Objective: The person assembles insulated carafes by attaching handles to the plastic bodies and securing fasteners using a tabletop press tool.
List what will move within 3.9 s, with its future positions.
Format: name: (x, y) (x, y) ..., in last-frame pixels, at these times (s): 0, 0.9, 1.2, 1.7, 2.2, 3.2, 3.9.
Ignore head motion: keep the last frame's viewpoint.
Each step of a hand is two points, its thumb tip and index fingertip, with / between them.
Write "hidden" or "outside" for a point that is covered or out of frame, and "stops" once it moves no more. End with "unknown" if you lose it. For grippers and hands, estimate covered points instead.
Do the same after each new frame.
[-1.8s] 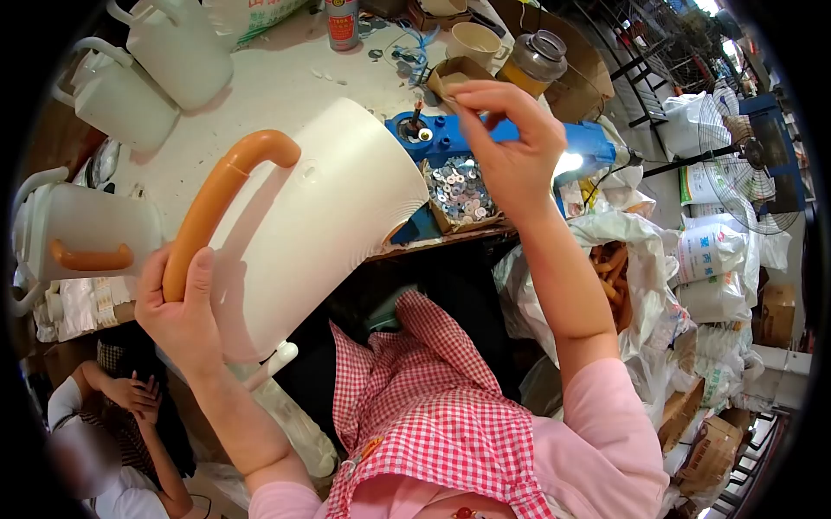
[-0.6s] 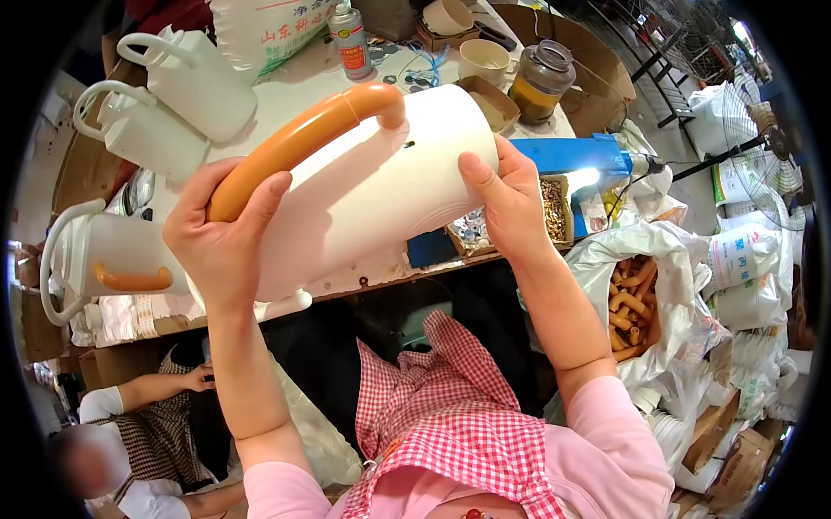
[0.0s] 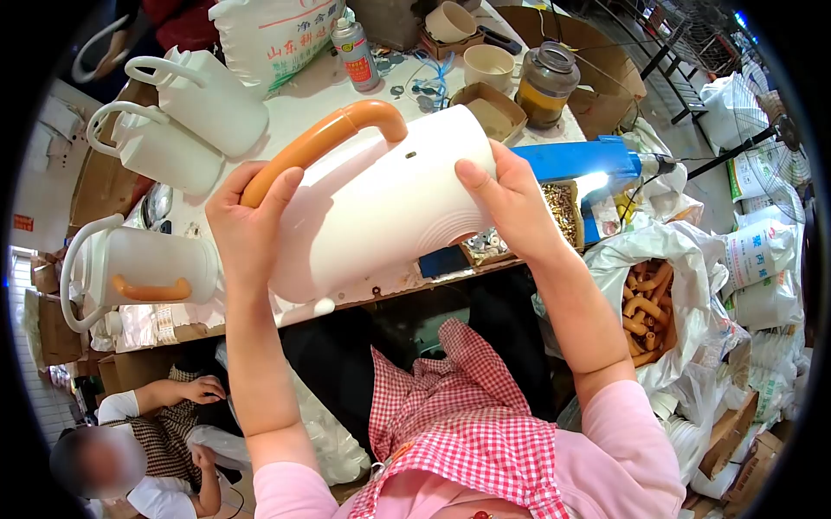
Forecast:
white carafe with orange side handle: (377, 205) (371, 211) (370, 204) (383, 214) (394, 239) (405, 222) (382, 232)
left hand: (295, 169)/(284, 175) (296, 175)/(284, 181) (297, 175)/(283, 177) (364, 132)/(331, 123) (417, 134)/(393, 140) (419, 154)/(389, 149) (358, 182)/(337, 178)
right hand: (461, 158)/(448, 152) (462, 157)/(439, 148) (462, 153)/(440, 145) (460, 159)/(466, 116) (469, 159)/(451, 133) (472, 161)/(455, 135) (535, 243)/(568, 202)

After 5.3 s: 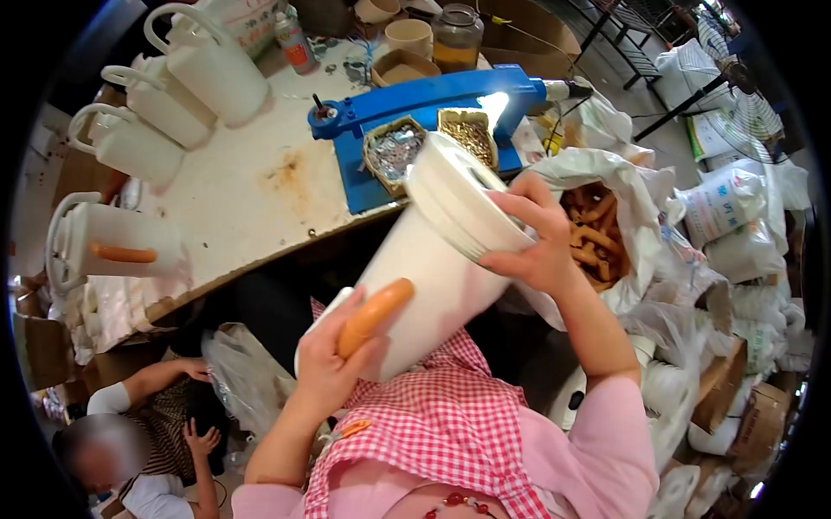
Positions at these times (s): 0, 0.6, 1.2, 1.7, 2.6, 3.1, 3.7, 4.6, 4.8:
white carafe with orange side handle: (422, 275) (414, 278) (399, 268) (250, 260) (136, 242) stops
white carafe body with white loop handle: (218, 71) (218, 71) (218, 71) (218, 71) (218, 71) (211, 72) (255, 296) (352, 314) (352, 321)
round white carafe base cap: (473, 188) (483, 198) (458, 188) (290, 127) (186, 242) stops
left hand: (377, 343)/(365, 305) (367, 351)/(353, 318) (388, 351)/(362, 315) (173, 379)/(140, 365) (187, 123)/(179, 88) (164, 62)/(158, 41) (148, 406)/(131, 363) (247, 302)/(248, 278) (251, 315)/(250, 298)
right hand: (481, 263)/(489, 200) (464, 269)/(459, 211) (430, 195)/(436, 189) (467, 177)/(442, 181) (452, 259)/(450, 254) (450, 247)/(448, 247) (367, 307)/(354, 289) (477, 174)/(477, 172) (467, 149)/(469, 147)

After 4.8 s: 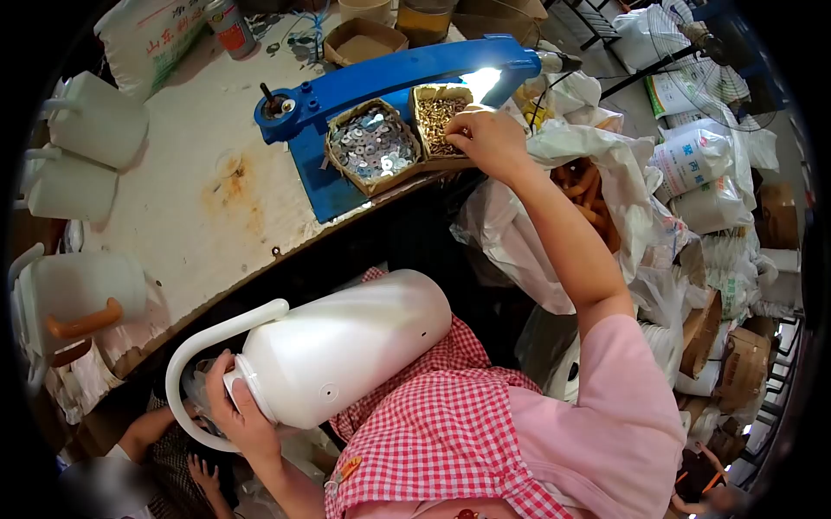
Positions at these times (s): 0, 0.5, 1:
small brass rivet: (448, 135) (326, 73) (258, 87)
right hand: (452, 134)/(453, 130) (342, 74)/(338, 69) (265, 75)/(263, 73)

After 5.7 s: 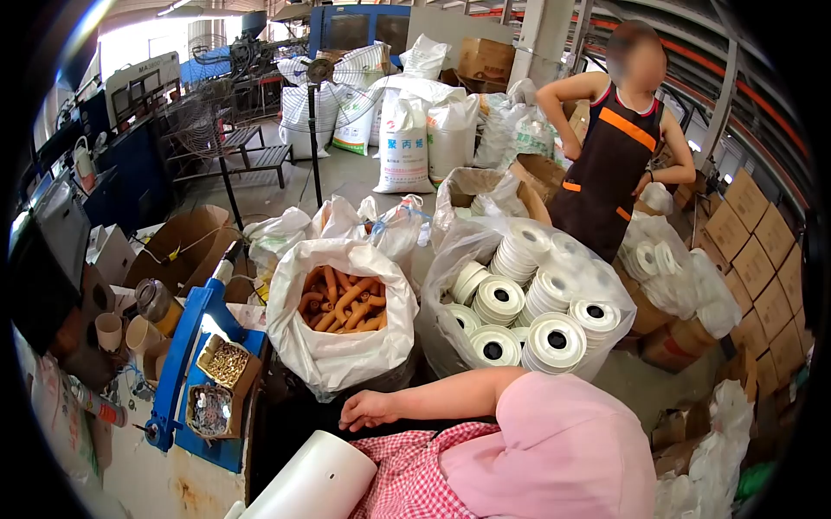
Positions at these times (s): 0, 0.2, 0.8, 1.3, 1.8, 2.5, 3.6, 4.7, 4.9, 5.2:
white carafe body with white loop handle: hidden (316, 511) outside (290, 517) outside (150, 484) (158, 405) (182, 384) stops
orange curved plastic handle: hidden hidden hidden hidden hidden hidden hidden (343, 292) (327, 293) (318, 287)

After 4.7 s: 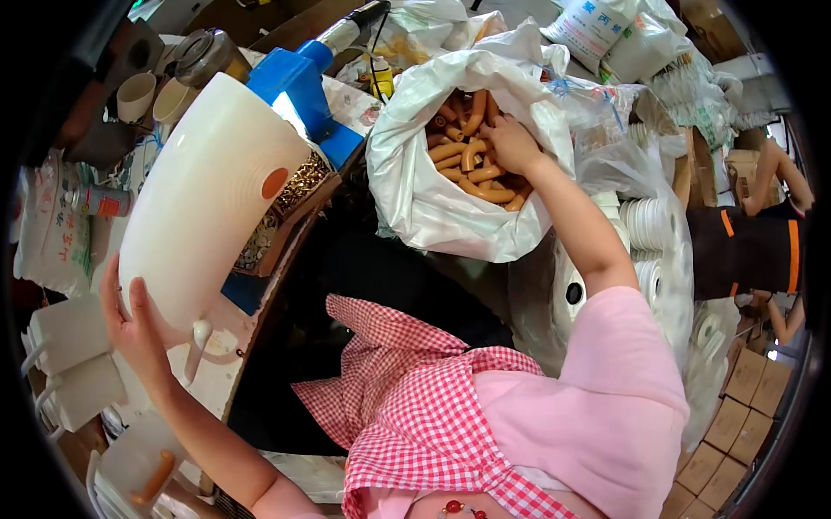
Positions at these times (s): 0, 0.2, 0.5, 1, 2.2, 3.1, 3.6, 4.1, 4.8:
white carafe body with white loop handle: (208, 201) (205, 202) (204, 207) (203, 200) (166, 240) (159, 304) (157, 302) (153, 302) (139, 307)
orange curved plastic handle: (491, 136) (489, 141) (494, 138) (436, 304) (311, 274) (98, 270) (105, 280) (96, 284) (98, 281)
left hand: (132, 277)/(116, 256) (130, 277)/(116, 257) (129, 277)/(117, 257) (130, 276)/(114, 256) (142, 300)/(109, 277) (142, 300)/(115, 283) stops
right hand: (495, 146)/(487, 133) (497, 145)/(487, 127) (498, 141)/(495, 118) (430, 274)/(433, 225) (314, 318)/(288, 272) (96, 283)/(117, 260) (93, 281)/(109, 268) (101, 295)/(115, 271) (111, 305)/(113, 270)

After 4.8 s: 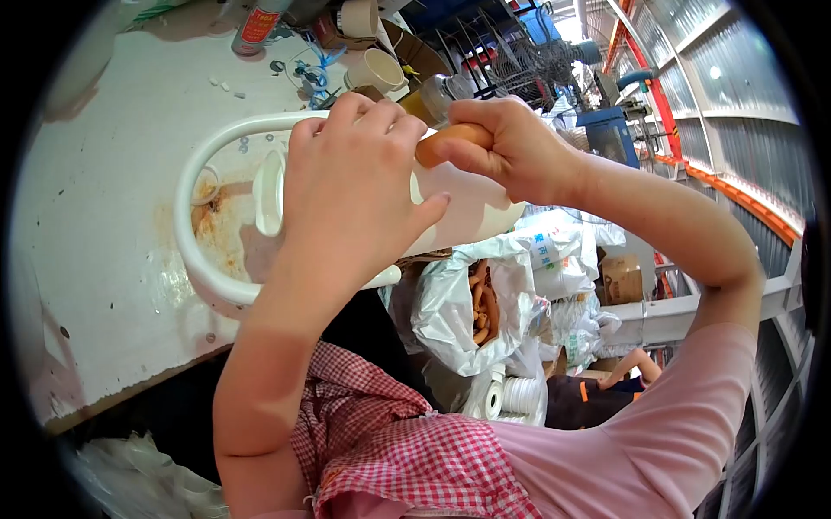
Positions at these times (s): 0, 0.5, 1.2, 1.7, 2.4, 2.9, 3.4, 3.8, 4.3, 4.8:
white carafe body with white loop handle: (441, 201) (450, 201) (477, 219) (465, 210) (455, 209) (447, 210) (457, 214) (442, 209) (417, 196) (369, 233)
orange curved plastic handle: (470, 138) (462, 140) (493, 144) (487, 143) (455, 114) (453, 110) (477, 115) (484, 115) (456, 94) (419, 83)
left hand: (420, 192)/(414, 130) (420, 192)/(419, 130) (423, 173)/(433, 132) (445, 140)/(438, 120) (446, 120)/(432, 103) (447, 106)/(426, 105) (472, 119)/(449, 114) (479, 121)/(457, 113) (453, 96)/(433, 93) (409, 150)/(349, 107)
right hand: (434, 152)/(457, 150) (430, 159)/(451, 147) (525, 197)/(528, 190) (506, 206)/(492, 190) (501, 206)/(486, 190) (503, 205)/(487, 190) (506, 208)/(490, 192) (494, 245)/(488, 240) (433, 348)/(428, 346) (433, 346)/(427, 344)

